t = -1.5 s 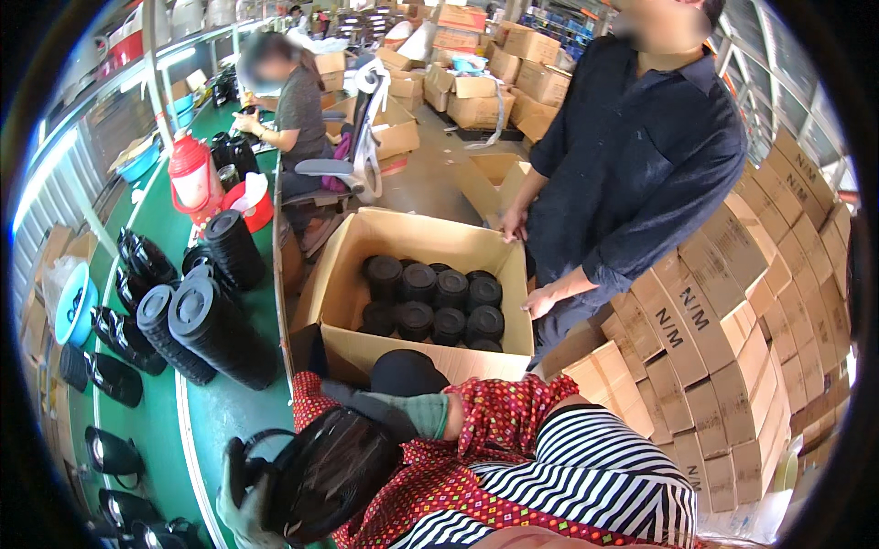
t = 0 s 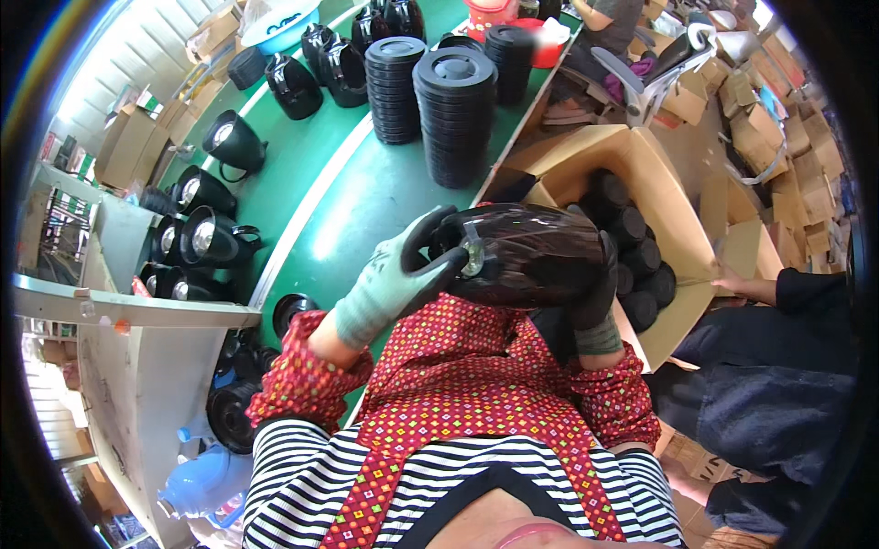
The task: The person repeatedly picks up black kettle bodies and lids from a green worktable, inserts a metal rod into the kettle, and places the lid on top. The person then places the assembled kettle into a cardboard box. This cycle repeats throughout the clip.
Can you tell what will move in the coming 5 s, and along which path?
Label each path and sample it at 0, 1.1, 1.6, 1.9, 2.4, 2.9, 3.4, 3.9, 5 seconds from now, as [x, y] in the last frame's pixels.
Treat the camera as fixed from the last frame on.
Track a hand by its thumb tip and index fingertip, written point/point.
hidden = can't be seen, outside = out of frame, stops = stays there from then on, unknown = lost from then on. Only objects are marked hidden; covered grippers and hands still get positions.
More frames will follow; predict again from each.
glossy black kettle body: [522, 257] [516, 308] [518, 306] [540, 286] stops
round black kettle lid: [602, 268] [530, 262] [525, 264] [529, 260] [539, 249] [539, 249] [548, 254] [558, 260] [560, 262]
metal T-handle rod tool: hidden [368, 288] [398, 245] [494, 194] [547, 211] [547, 243] [545, 272] [548, 263] [552, 259]
left hand: [449, 258]/[441, 208] [371, 319]/[347, 271] [397, 283]/[395, 248] [473, 217]/[478, 168] [531, 217]/[551, 141] [540, 267]/[571, 244] [510, 259]/[538, 263] [529, 225]/[540, 239] [541, 265]/[550, 243]
right hand: [594, 239]/[564, 214] [514, 258]/[500, 253] [510, 239]/[504, 230] [506, 226]/[494, 174] [549, 187]/[535, 166] [546, 230]/[536, 236] [539, 246]/[539, 241] [547, 240]/[550, 228] [531, 188]/[507, 178]

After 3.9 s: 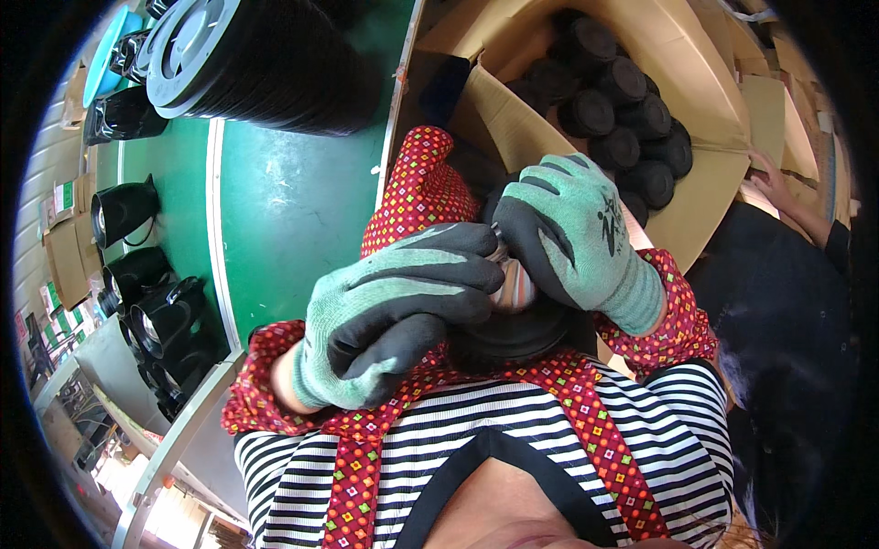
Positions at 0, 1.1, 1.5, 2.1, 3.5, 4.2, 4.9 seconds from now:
glossy black kettle body: [508, 343] [508, 343] [508, 343] [508, 343] [508, 343] [300, 290] [154, 118]
round black kettle lid: [508, 327] [512, 322] [505, 299] [495, 267] [488, 267] hidden hidden
metal T-handle rod tool: [505, 274] [522, 255] [512, 248] [499, 239] [357, 164] [317, 224] [293, 267]
left hand: [425, 342]/[468, 305] [490, 297]/[498, 265] [606, 314]/[624, 253] [472, 444]/[489, 387] [329, 231]/[321, 168] [322, 378]/[299, 328] [164, 128]/[143, 146]
right hand: [497, 236]/[502, 204] [435, 187]/[385, 176] [442, 237]/[405, 214] [523, 294]/[500, 219] [519, 320]/[527, 195] [380, 168]/[350, 183] [364, 251]/[348, 230]

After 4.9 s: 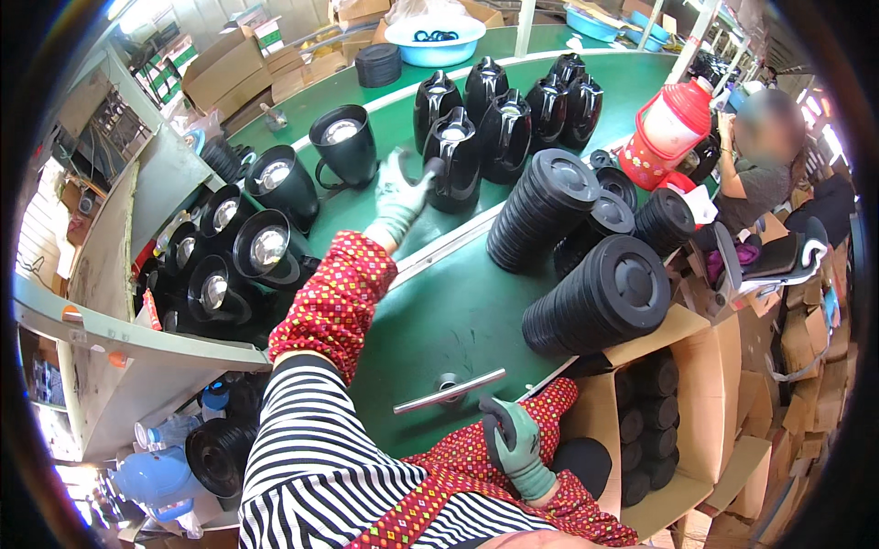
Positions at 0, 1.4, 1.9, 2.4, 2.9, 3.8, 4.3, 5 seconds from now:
glossy black kettle body: [345, 145] [546, 466] [451, 417] [462, 434] [502, 500] [512, 503] [489, 477] [490, 484]
round black kettle lid: [632, 281] [632, 281] [623, 282] [595, 411] [585, 544] outside [585, 530] outside
left hand: [431, 171]/[401, 150] [465, 463]/[459, 379] [434, 425]/[456, 385] [449, 443]/[470, 406] [477, 470]/[505, 444] [496, 481]/[525, 452] [438, 441]/[459, 420] [460, 443]/[478, 426]
right hand: [484, 424]/[487, 403] [600, 467]/[582, 435] [591, 323]/[630, 259] [584, 451]/[638, 351] outside/[609, 505] outside/[596, 527] [609, 526]/[593, 473] outside/[603, 485]

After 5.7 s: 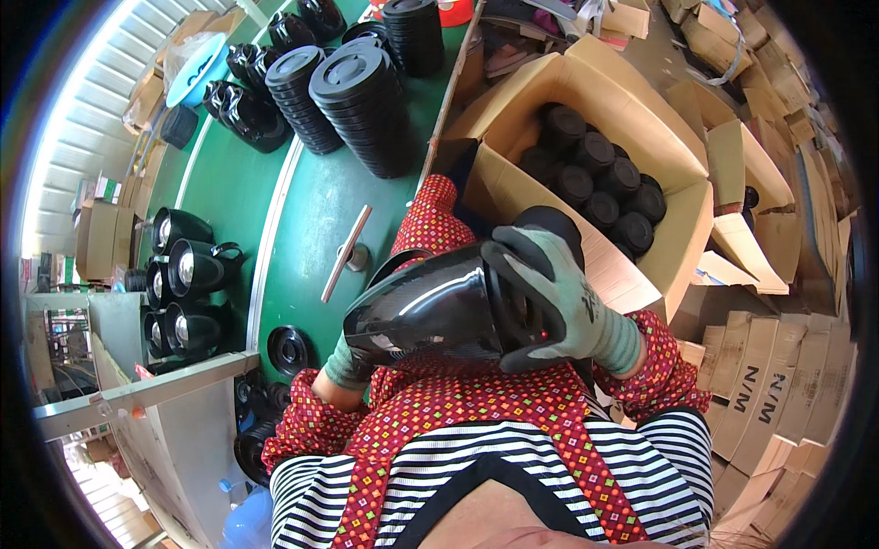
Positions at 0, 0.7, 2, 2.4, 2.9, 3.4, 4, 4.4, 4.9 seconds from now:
glossy black kettle body: [429, 310] [427, 290] [434, 282] [447, 281] [457, 279] [418, 274] [448, 279] [472, 284] [465, 287]
round black kettle lid: [518, 299] [507, 274] [539, 266] [569, 266] [569, 261] [514, 252] [582, 284] [582, 278] [568, 287]
left hand: [401, 286]/[427, 269] [398, 281]/[429, 255] [440, 289]/[432, 218] [414, 268]/[426, 220] [392, 282]/[387, 249] [377, 293]/[367, 242] [379, 277]/[385, 228] [401, 269]/[408, 232] [437, 288]/[444, 248]
right hand: [504, 371]/[489, 250] [496, 333]/[496, 214] [498, 318]/[502, 208] [564, 293]/[554, 184] [541, 262]/[531, 191] [519, 318]/[505, 203] [561, 327]/[558, 176] [575, 264]/[563, 194] [539, 342]/[536, 223]

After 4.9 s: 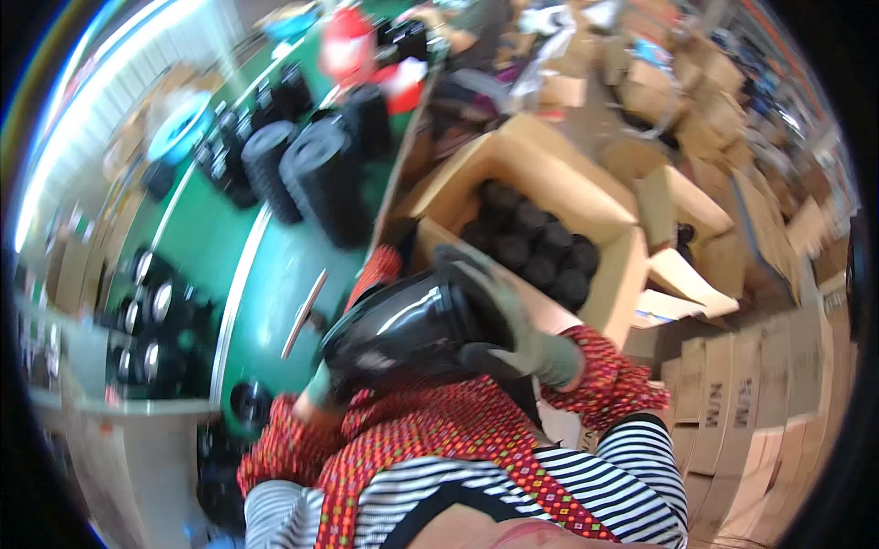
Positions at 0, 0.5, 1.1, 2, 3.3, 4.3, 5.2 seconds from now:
glossy black kettle body: [398, 332] [398, 335] [390, 336] [407, 326] [383, 306] [386, 318] [425, 351]
round black kettle lid: [470, 310] [471, 317] [482, 315] [499, 312] [466, 307] [453, 311] [470, 339]
left hand: [379, 342]/[384, 309] [339, 332]/[330, 299] [359, 318]/[359, 283] [369, 368]/[356, 321] [303, 310]/[335, 292] [311, 325]/[344, 311] [364, 345]/[399, 342]
right hand: [453, 357]/[439, 265] [452, 313]/[440, 270] [443, 327]/[434, 303] [477, 301]/[451, 283] [462, 303]/[470, 235] [460, 370]/[449, 274] [492, 407]/[443, 315]

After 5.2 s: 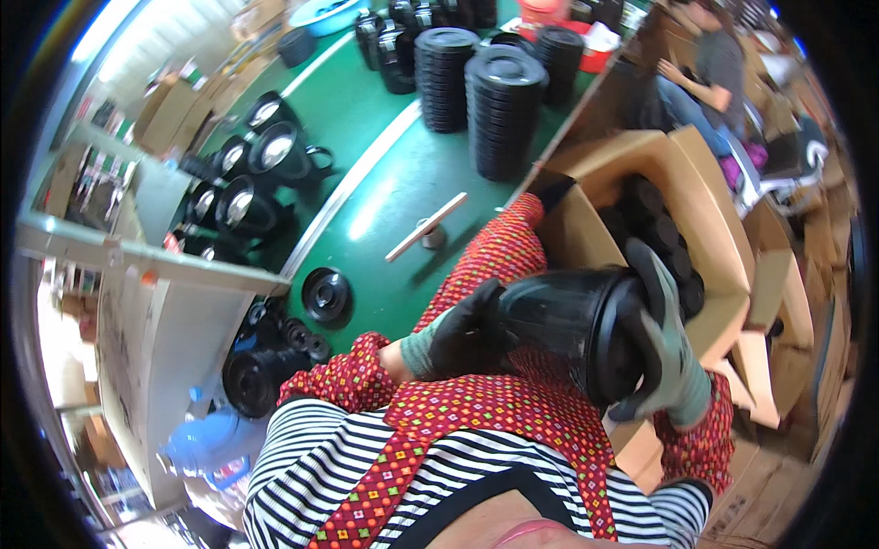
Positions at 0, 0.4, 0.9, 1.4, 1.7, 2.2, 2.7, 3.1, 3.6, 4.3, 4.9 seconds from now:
metal T-handle rod tool: [427, 228] [427, 228] [430, 230] [481, 222] [557, 217] [581, 229] [644, 280] [598, 228] [591, 243] [607, 238] [603, 230]
glossy black kettle body: [563, 327] [572, 304] [567, 312] [549, 322] [586, 288] stops
round black kettle lid: [621, 340] [637, 296] [591, 260] [567, 284] [586, 258] [598, 264] [588, 275] [580, 284] [573, 295] [596, 274] [588, 281]
left hand: [493, 287]/[530, 301] [508, 281]/[553, 291] [407, 257]/[401, 219] [457, 249]/[454, 222] [530, 236]/[546, 199] [600, 227]/[611, 208] [629, 296]/[637, 264] [528, 200]/[551, 228] [554, 247]/[573, 215] [575, 263]/[598, 239] [641, 318]/[654, 283]
right hand: [601, 415]/[617, 307] [618, 328]/[632, 241] [568, 271]/[553, 249] [554, 246]/[542, 236] [571, 229]/[573, 189] [604, 203]/[582, 209] [598, 226]/[567, 233] [597, 261]/[607, 241] [601, 265]/[600, 217] [611, 179]/[591, 172] [572, 228]/[554, 212]

